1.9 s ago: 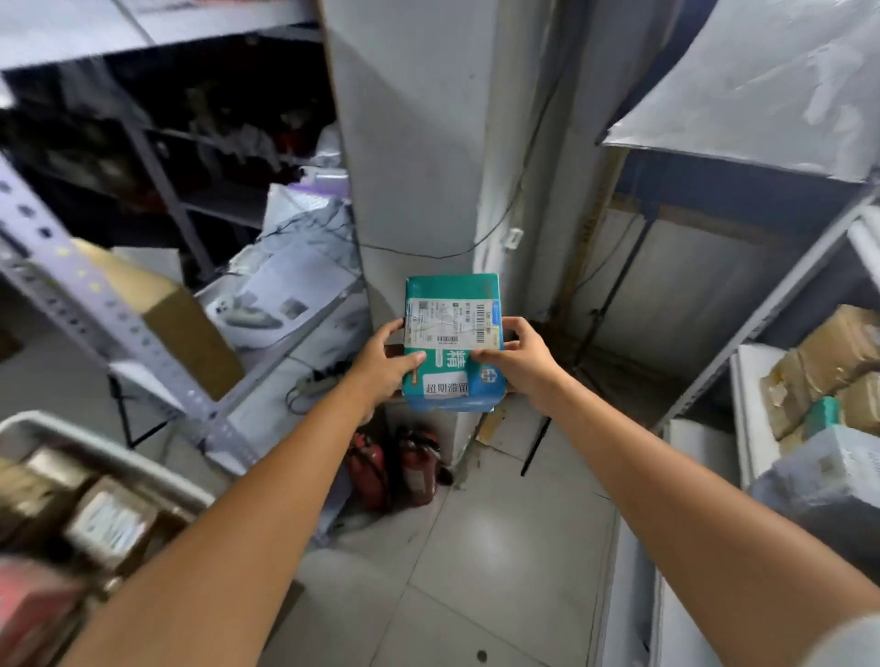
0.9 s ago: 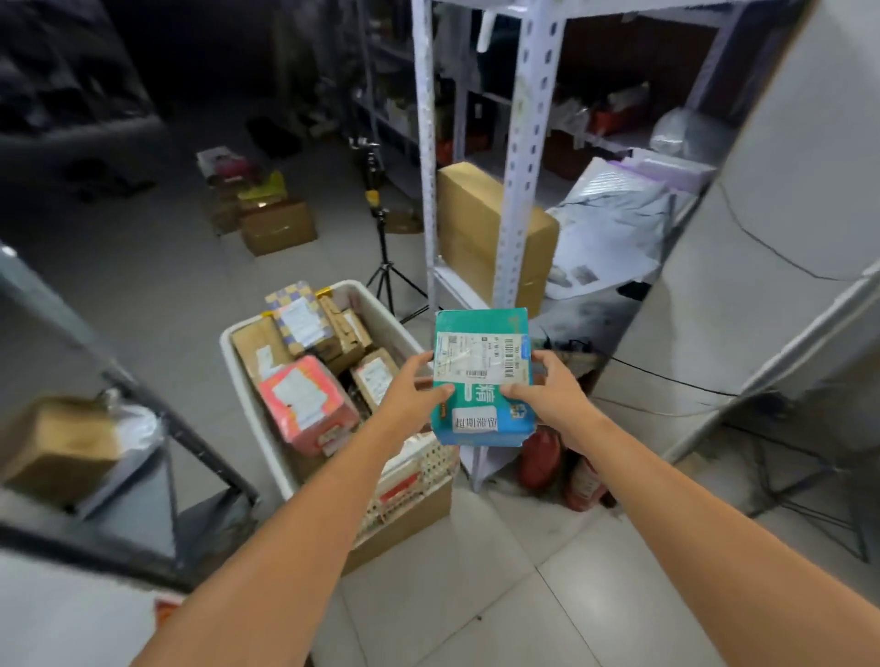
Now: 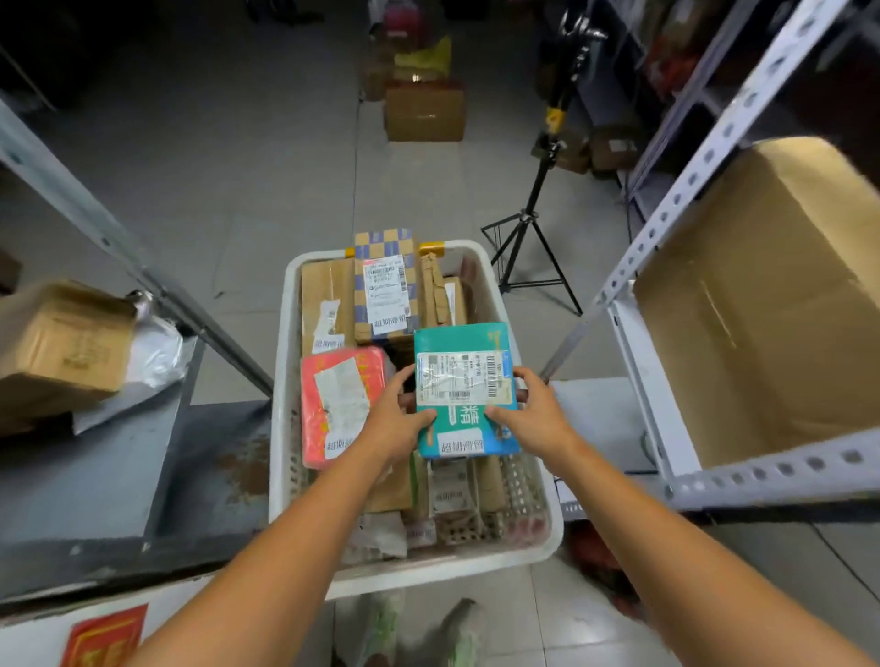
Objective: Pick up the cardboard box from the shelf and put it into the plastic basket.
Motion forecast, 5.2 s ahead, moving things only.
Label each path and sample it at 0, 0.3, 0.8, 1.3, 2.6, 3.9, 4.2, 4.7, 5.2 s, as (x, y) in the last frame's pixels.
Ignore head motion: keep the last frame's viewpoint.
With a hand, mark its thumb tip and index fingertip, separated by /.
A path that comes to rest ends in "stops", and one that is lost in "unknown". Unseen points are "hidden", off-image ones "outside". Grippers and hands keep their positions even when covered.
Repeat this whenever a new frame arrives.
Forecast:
left hand: (434, 414)/(415, 368) (444, 402)/(424, 362) (434, 398)/(421, 363) (449, 353)/(444, 331) unknown
right hand: (489, 410)/(505, 375) (484, 398)/(498, 366) (481, 391)/(495, 362) (563, 368)/(582, 344) unknown

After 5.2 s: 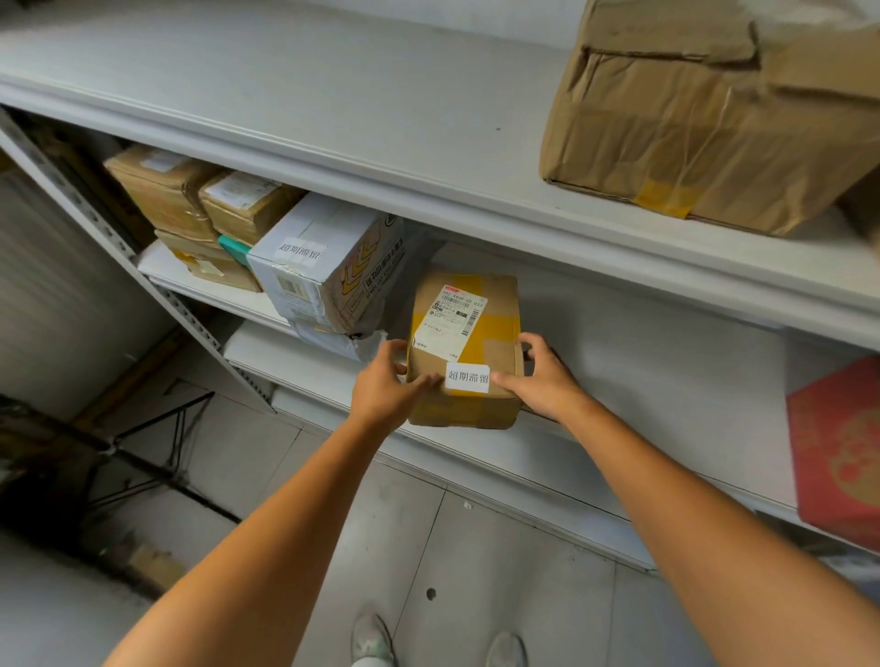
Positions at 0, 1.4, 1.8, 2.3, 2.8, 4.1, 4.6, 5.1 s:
brown box with yellow tape: (465, 347) (446, 369) (441, 409) outside hidden hidden hidden hidden
left hand: (441, 373)/(410, 345) (429, 379)/(399, 345) (417, 423)/(362, 387) outside outside unknown
right hand: (492, 371)/(517, 333) (467, 385)/(506, 352) (464, 409)/(483, 353) (320, 613)/(321, 483) outside unknown

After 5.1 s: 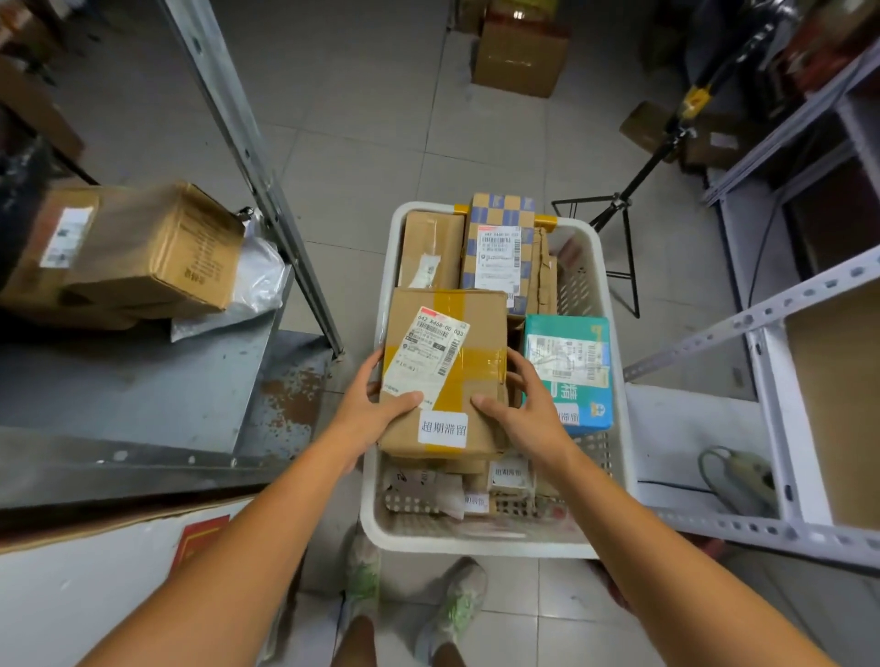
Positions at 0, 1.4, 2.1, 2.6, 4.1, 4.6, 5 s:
left hand: (420, 396)/(383, 348) (727, 498)/(724, 433) outside outside unknown
right hand: (477, 395)/(506, 349) outside outside unknown

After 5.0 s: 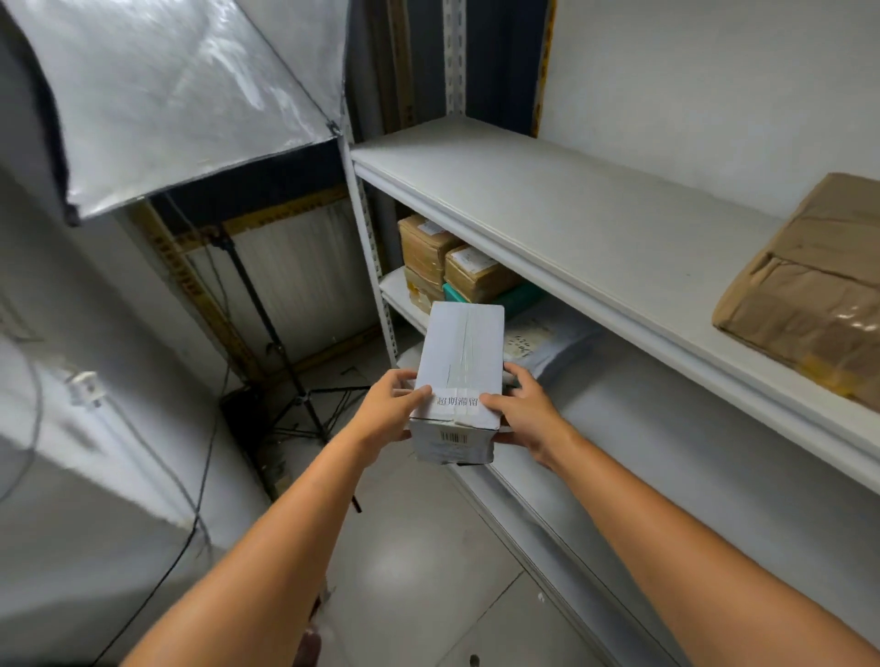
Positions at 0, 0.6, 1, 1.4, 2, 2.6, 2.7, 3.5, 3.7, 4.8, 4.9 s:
white cardboard box: (459, 378) (292, 453) (202, 625) outside hidden hidden hidden hidden hidden hidden hidden
left hand: (429, 388)/(423, 379) (265, 494)/(234, 453) outside/(126, 644) outside unknown
right hand: (481, 399)/(496, 365) (334, 474)/(345, 419) (256, 648)/(265, 537) outside unknown

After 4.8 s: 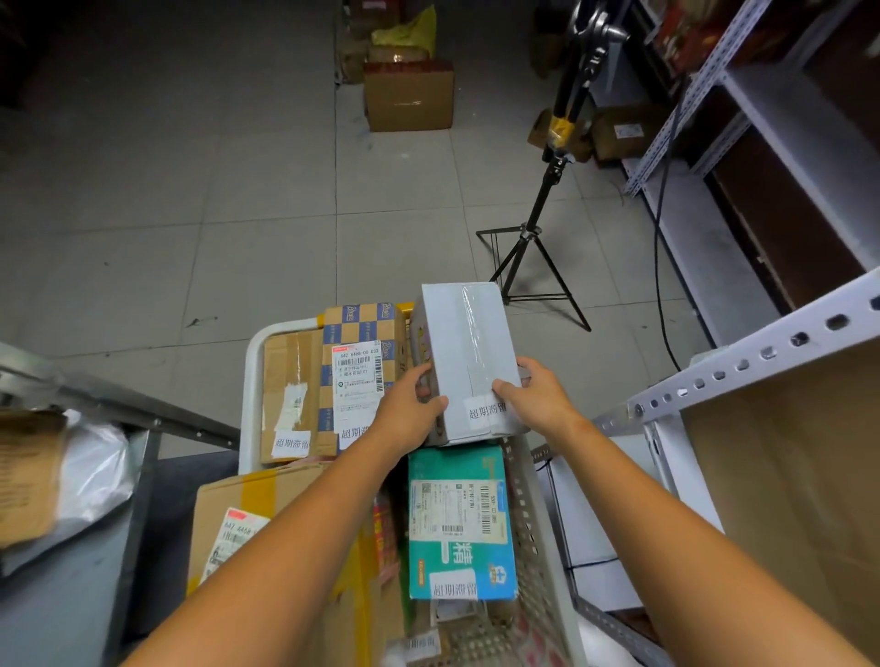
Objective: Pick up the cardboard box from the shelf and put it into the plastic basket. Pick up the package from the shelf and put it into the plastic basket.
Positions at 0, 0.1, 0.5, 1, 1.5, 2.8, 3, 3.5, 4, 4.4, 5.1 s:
left hand: (442, 395)/(427, 359) (445, 396)/(431, 364) (444, 401)/(437, 372) (433, 416)/(432, 375) (508, 558)/(519, 473) unknown
right hand: (497, 380)/(506, 359) (502, 382)/(512, 362) (524, 404)/(538, 384) (560, 420)/(576, 389) outside unknown

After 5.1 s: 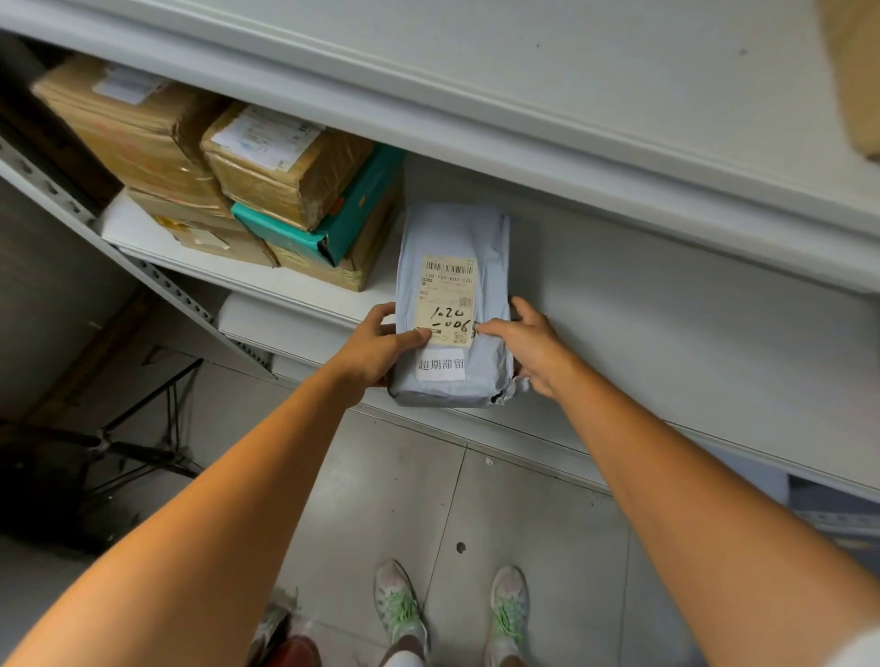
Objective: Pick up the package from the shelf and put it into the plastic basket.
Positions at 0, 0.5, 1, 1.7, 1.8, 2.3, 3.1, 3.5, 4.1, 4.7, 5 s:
gray plastic-wrapped package: (454, 303) (456, 338) (495, 372) outside outside hidden hidden hidden hidden hidden hidden
left hand: (427, 335)/(407, 310) (430, 353)/(414, 331) (466, 410)/(424, 364) outside outside unknown
right hand: (479, 325)/(485, 305) (473, 346)/(480, 330) (518, 393)/(523, 345) outside/(398, 584) outside unknown

